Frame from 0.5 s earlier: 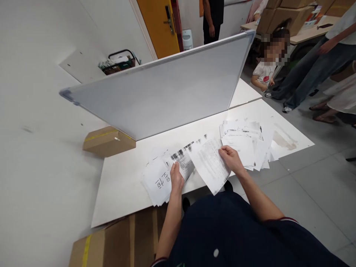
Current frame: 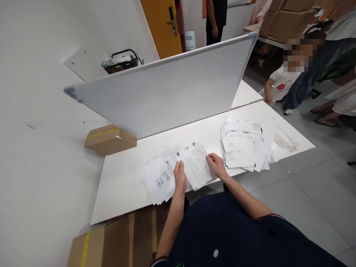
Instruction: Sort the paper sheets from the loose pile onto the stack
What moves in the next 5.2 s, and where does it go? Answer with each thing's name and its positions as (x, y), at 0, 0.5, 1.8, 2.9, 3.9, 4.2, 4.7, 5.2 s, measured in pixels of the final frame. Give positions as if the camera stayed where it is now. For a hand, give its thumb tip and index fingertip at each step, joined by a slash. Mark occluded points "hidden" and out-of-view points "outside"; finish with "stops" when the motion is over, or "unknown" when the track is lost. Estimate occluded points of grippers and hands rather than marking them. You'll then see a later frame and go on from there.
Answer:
faintly printed sheet with corner spots: (197, 165) (197, 164) (199, 165) (215, 169) (215, 160) (202, 161) (156, 176) (158, 177)
right hand: (207, 157)/(207, 160) (206, 162)/(204, 161) (212, 164)/(209, 165) (223, 167)/(223, 169) (223, 158)/(223, 158) (211, 160)/(210, 161) (227, 155)/(228, 153) (225, 151)/(231, 149)

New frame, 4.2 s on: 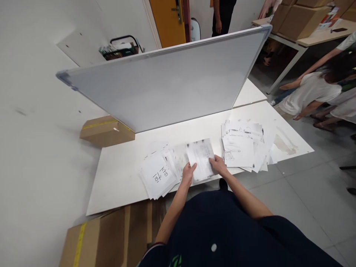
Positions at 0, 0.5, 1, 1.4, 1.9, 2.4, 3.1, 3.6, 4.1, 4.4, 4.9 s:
faintly printed sheet with corner spots: (201, 159) (154, 171) (156, 172) stops
sheet with black outline drawing: (239, 152) (239, 152) (239, 152) (239, 149) (201, 168) (195, 168) (191, 163) hidden hidden hidden hidden
mostly blank white sheet: hidden hidden hidden hidden (239, 151) (239, 151) (221, 153) (204, 164) (198, 162) stops
left hand: (196, 163)/(194, 161) (151, 175)/(146, 175) (164, 174)/(154, 170) (178, 170)/(172, 164) (190, 168)/(191, 167) (190, 168)/(190, 167) (188, 163)/(189, 162) (190, 162)/(193, 160) (190, 164)/(191, 163) stops
right hand: (210, 159)/(208, 159) (226, 154)/(227, 152) (225, 150)/(231, 149) (228, 151)/(227, 152) (212, 156)/(211, 162) (225, 151)/(229, 148) (236, 145)/(232, 147) (215, 155)/(217, 160) (208, 160)/(206, 155) (207, 160)/(205, 159) (206, 161)/(204, 160)

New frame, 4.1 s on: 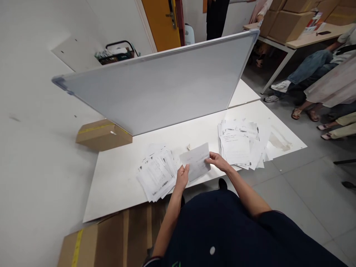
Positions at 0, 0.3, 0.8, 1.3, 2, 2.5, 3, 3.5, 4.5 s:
mostly blank white sheet: (196, 162) (197, 161) (196, 163) (195, 163) (197, 165) (212, 168) (211, 164) (211, 163) (192, 161)
left hand: (188, 164)/(189, 163) (190, 167)/(189, 163) (189, 166)/(189, 165) (188, 168)/(184, 161) (188, 166)/(189, 167) (194, 166)/(193, 164) (193, 166)/(195, 155) (192, 165)/(195, 154) (185, 167)/(186, 166)
right hand: (206, 159)/(203, 155) (204, 159)/(202, 159) (204, 161)/(202, 161) (206, 161)/(204, 161) (207, 161)/(205, 161) (217, 161)/(217, 163) (216, 157)/(216, 159) (216, 156)/(216, 158) (205, 157)/(204, 160)

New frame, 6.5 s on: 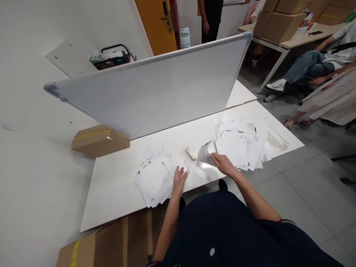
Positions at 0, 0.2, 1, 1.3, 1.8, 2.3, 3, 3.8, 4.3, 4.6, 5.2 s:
printed form sheet: (207, 154) (198, 173) (188, 170) (187, 169) hidden hidden hidden hidden hidden hidden hidden
sheet with black streaked borders: (234, 150) (234, 150) (236, 146) (217, 141) (193, 165) (192, 167) (195, 169) (196, 169) (195, 170) (195, 169) (212, 171)
left hand: (186, 172)/(179, 166) (186, 171)/(188, 170) (180, 171)/(180, 169) (179, 169)/(177, 168) (179, 167)/(182, 168) (184, 170)/(183, 177) (189, 170)/(189, 170) (184, 172)/(179, 166) (187, 174)/(185, 169) (187, 172)/(189, 173) (190, 172)/(190, 166)
right hand: (211, 157)/(210, 161) (206, 163)/(207, 170) (231, 152)/(230, 152) (227, 147)/(224, 148) (208, 158)/(209, 162) (203, 160)/(200, 156) (203, 164)/(200, 161) (206, 164)/(203, 164) (209, 168)/(204, 168) (205, 167)/(204, 167) (217, 166)/(217, 167)

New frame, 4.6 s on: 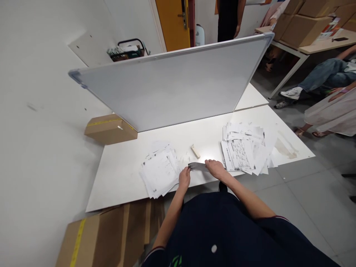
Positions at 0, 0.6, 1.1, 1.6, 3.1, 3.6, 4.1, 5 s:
sheet with black streaked borders: (199, 166) (215, 170) (213, 164) (215, 157) (162, 171) stops
sheet with rows of handwriting: (239, 154) (239, 154) (239, 154) (239, 154) (235, 152) (203, 169) (194, 166) hidden
sheet with gray printed text: hidden hidden hidden hidden hidden (240, 154) (239, 154) (207, 166)
left hand: (190, 169)/(192, 170) (193, 169)/(193, 164) (195, 167)/(199, 155) (200, 163)/(194, 158) (180, 172)/(172, 164) (193, 169)/(193, 166) (190, 169)/(189, 169) unknown
right hand: (208, 166)/(207, 166) (221, 166)/(220, 168) (217, 160)/(217, 162) (221, 156)/(221, 157) (230, 158)/(230, 160) (215, 163)/(214, 166) (225, 153)/(229, 151) (214, 150)/(215, 155)

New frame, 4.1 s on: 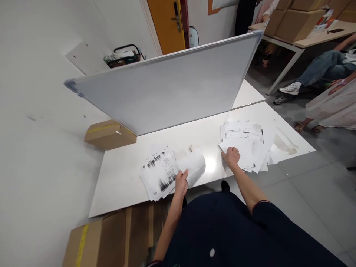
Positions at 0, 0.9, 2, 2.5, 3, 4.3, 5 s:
sheet with gray printed text: (238, 152) (205, 166) (197, 165) (196, 164) (201, 164) (214, 167) (213, 165)
right hand: (224, 152)/(228, 149) (212, 150)/(212, 155) (205, 162)/(203, 159) (205, 162)/(202, 159) (210, 161)/(207, 161) (218, 163)/(219, 164) (217, 160)/(218, 161)

